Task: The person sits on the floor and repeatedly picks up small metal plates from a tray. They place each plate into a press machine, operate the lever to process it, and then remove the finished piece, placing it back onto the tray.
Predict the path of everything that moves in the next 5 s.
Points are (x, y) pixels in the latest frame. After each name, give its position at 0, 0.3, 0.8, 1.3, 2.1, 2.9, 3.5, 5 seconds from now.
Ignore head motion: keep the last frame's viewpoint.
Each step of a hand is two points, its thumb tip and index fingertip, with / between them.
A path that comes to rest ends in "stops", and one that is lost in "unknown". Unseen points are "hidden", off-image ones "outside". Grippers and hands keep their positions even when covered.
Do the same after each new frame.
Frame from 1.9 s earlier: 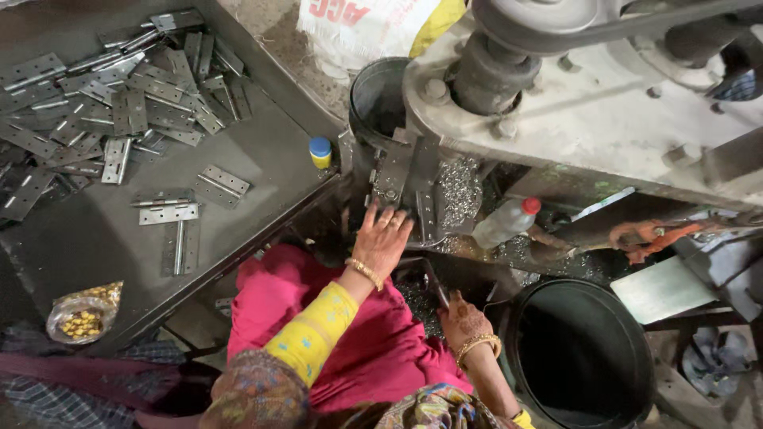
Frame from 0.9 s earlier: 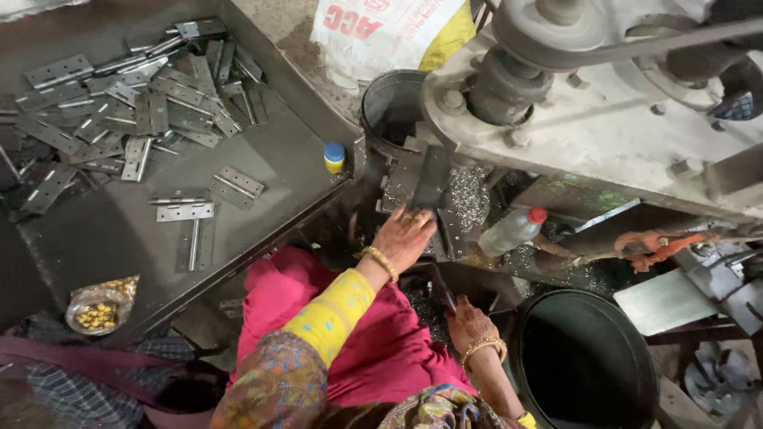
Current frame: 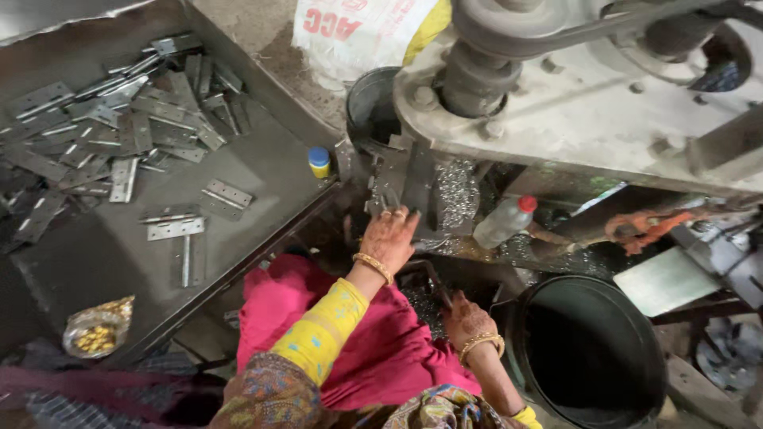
steel hinge: (389, 205) (378, 213) (393, 219) (399, 207) (411, 194) (413, 185) (411, 184) (409, 168)
left hand: (414, 245)/(417, 215) (400, 242)/(408, 224) (418, 245)/(436, 228) (409, 233)/(404, 213) (414, 221)/(410, 205) (410, 217)/(410, 199) (412, 212)/(411, 197) (411, 199)/(408, 182)
right hand: (444, 307)/(456, 299) (444, 306)/(457, 299) (443, 306)/(455, 297) (443, 308)/(457, 299) (438, 322)/(447, 314) (440, 311)/(453, 306) (436, 308)/(449, 306) (433, 314)/(446, 305)

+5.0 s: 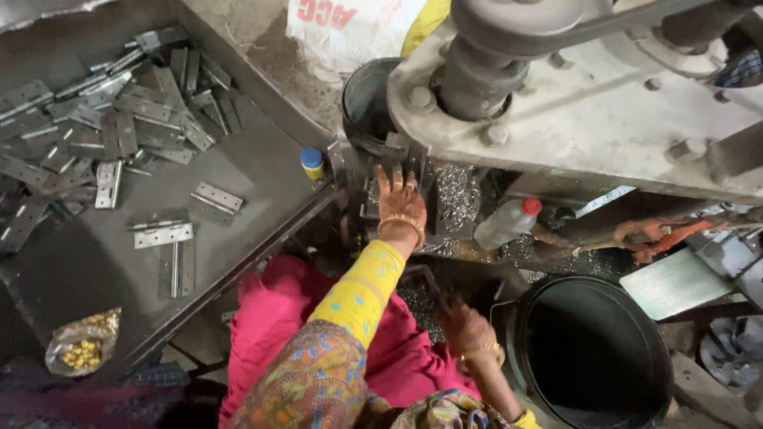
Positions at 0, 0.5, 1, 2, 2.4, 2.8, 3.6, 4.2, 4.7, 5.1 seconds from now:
bent metal press lever: (434, 286) (452, 312) (455, 271) (445, 273) (448, 270) (453, 271) (462, 272) (459, 291) (445, 296) (448, 295)
steel hinge: (415, 169) (432, 176) (432, 176) (432, 176) (432, 176) (432, 176) (432, 176) (432, 176) (432, 176) hidden
steel hinge: (215, 203) (215, 203) (215, 203) (229, 177) (252, 195) (252, 200) (359, 144) (424, 220) (428, 203) (429, 199)
left hand: (417, 201)/(414, 183) (436, 242)/(441, 217) (196, 236)/(177, 210) (246, 183)/(245, 183) (247, 201)/(237, 196) (258, 207)/(243, 207) (355, 160)/(366, 147) (428, 242)/(426, 224) (428, 223)/(421, 209) (426, 224)/(419, 209)
right hand: (439, 318)/(452, 309) (457, 338)/(465, 323) (475, 272)/(485, 264) (472, 269)/(482, 267) (471, 268)/(480, 262) (474, 272)/(484, 269) (479, 276)/(485, 269) (462, 301)/(478, 287) (451, 323)/(466, 313) (451, 320)/(468, 315)

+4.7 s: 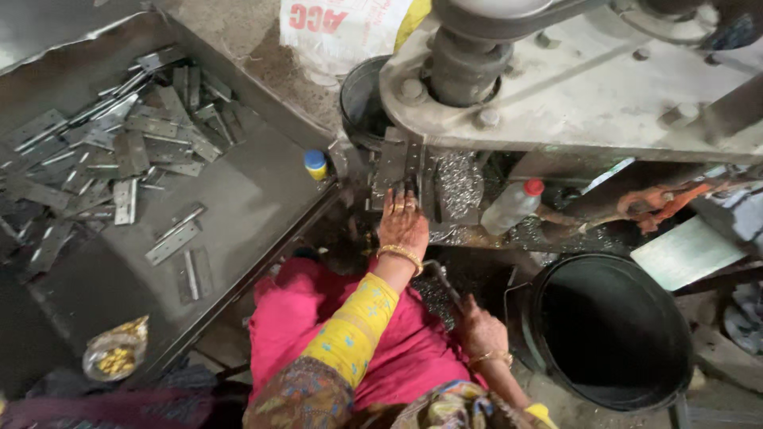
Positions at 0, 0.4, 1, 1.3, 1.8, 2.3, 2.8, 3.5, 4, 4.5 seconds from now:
steel hinge: (414, 194) (413, 190) (411, 180) (410, 184) (412, 183) (415, 181) (415, 175) (414, 170) (426, 225) (424, 197)
left hand: (419, 214)/(412, 202) (418, 216)/(410, 202) (416, 210)/(410, 198) (416, 216)/(410, 200) (417, 217)/(412, 205) (417, 214)/(412, 205) (418, 207)/(414, 196) (417, 192)/(416, 179) (416, 240)/(415, 231) (428, 228)/(420, 214)
right hand: (454, 310)/(468, 299) (453, 306)/(470, 300) (454, 308)/(469, 295) (452, 308)/(465, 305) (454, 315)/(464, 314) (452, 314)/(462, 310) (453, 315)/(461, 309) (453, 323)/(460, 311) (455, 295)/(469, 280) (451, 300)/(468, 284)

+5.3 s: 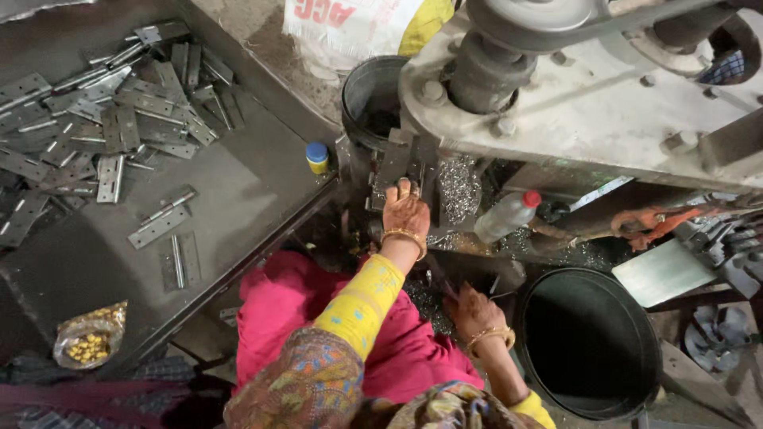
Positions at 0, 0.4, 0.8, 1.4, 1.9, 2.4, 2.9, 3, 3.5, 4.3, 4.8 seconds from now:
bent metal press lever: (441, 280) (435, 278) (434, 284) (425, 279) (423, 270) (425, 274) (429, 271) (433, 270) (445, 280) (432, 280) (436, 282)
steel hinge: (418, 181) (416, 172) (413, 169) (424, 166) (424, 166) (424, 166) (424, 166) (424, 166) (424, 166) hidden hidden
steel hinge: (179, 261) (179, 261) (179, 261) (140, 286) (193, 235) (193, 220) (220, 244) (261, 215) (416, 211) (411, 193) (416, 185)
left hand: (419, 213)/(414, 212) (413, 210)/(409, 208) (410, 224)/(405, 213) (197, 243)/(190, 241) (226, 243)/(196, 216) (225, 224)/(204, 201) (228, 225)/(232, 213) (260, 216)/(267, 208) (419, 232)/(416, 218) (416, 215)/(412, 207) (418, 209)/(415, 198)

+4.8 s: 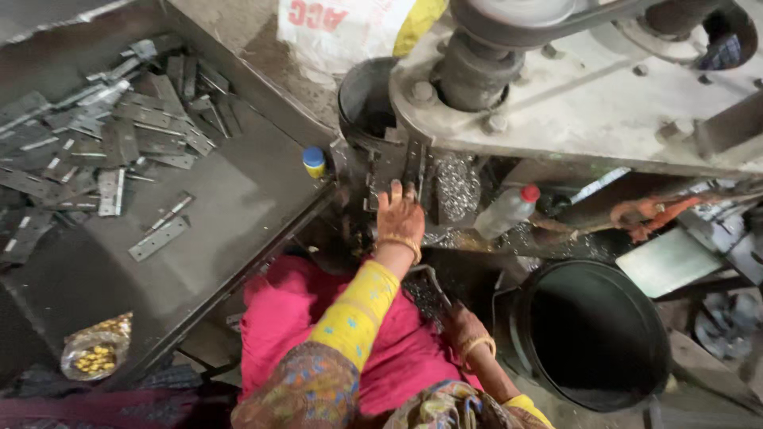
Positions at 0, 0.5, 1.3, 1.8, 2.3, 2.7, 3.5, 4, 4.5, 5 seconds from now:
bent metal press lever: (434, 282) (434, 282) (440, 280) (438, 280) (434, 276) (433, 278) (422, 276) (421, 278) (423, 275) (419, 269)
steel hinge: (411, 185) (410, 180) (428, 200) (409, 209) (412, 182) (413, 173) (423, 168) stops
steel hinge: (159, 238) (159, 238) (159, 238) (159, 238) (159, 238) (159, 238) (159, 238) (173, 211) (175, 214) (187, 219)
steel hinge: (170, 213) (170, 213) (170, 213) (170, 213) (170, 213) (170, 213) (170, 213) (199, 228) (223, 218) (215, 211)
left hand: (414, 209)/(411, 198) (411, 203)/(411, 188) (436, 212)/(438, 202) (414, 238)/(408, 232) (412, 214)/(408, 209) (409, 220)/(406, 210) (368, 200)/(366, 186) (182, 235)/(179, 237) (215, 232)/(214, 228) (212, 227)/(206, 218)
right hand: (439, 311)/(450, 310) (445, 312)/(456, 306) (443, 302)/(458, 296) (445, 297)/(460, 291) (444, 313)/(454, 306) (444, 310)/(455, 307) (435, 322)/(443, 312) (439, 316)/(453, 315) (439, 313)/(453, 304) (434, 306)/(451, 291)

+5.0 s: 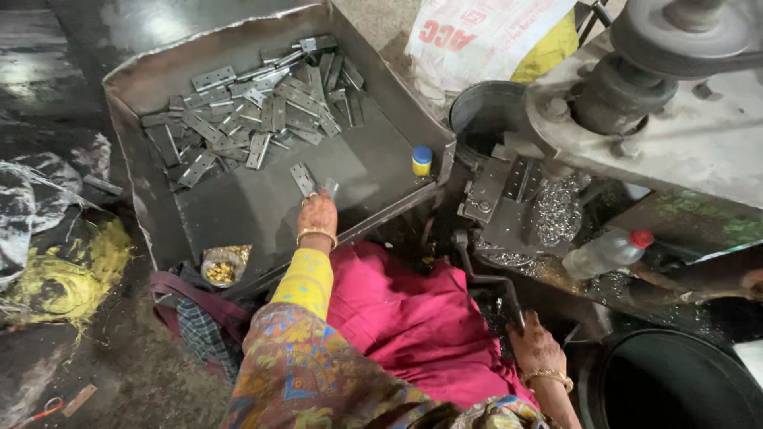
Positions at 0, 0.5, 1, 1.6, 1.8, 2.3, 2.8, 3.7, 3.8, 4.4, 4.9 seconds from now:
bent metal press lever: (503, 282) (597, 309) (597, 309) (597, 309) (597, 309) (597, 309) (538, 301) (522, 314) (517, 310) (521, 296) (520, 302)
steel hinge: (328, 189) (482, 220) (525, 260) (507, 249) (516, 248) (517, 260) (516, 224) (509, 206) (512, 200) (511, 189) (507, 193)
left hand: (324, 201)/(321, 193) (467, 238)/(460, 219) (506, 261)/(510, 247) (502, 260)/(496, 255) (508, 260)/(504, 252) (490, 250)/(495, 243) (511, 247)/(506, 235) (504, 232)/(503, 222) (505, 226)/(506, 214) (503, 220)/(503, 207) (506, 220)/(504, 206)
right hand: (508, 326)/(529, 317) (512, 284)/(544, 263) (529, 281)/(532, 260) (512, 277)/(503, 267) (517, 274)/(509, 266) (538, 268)/(540, 253) (537, 328)/(552, 312) (520, 348)/(536, 340) (517, 348)/(533, 340) (514, 334)/(528, 329) (515, 328)/(528, 333)

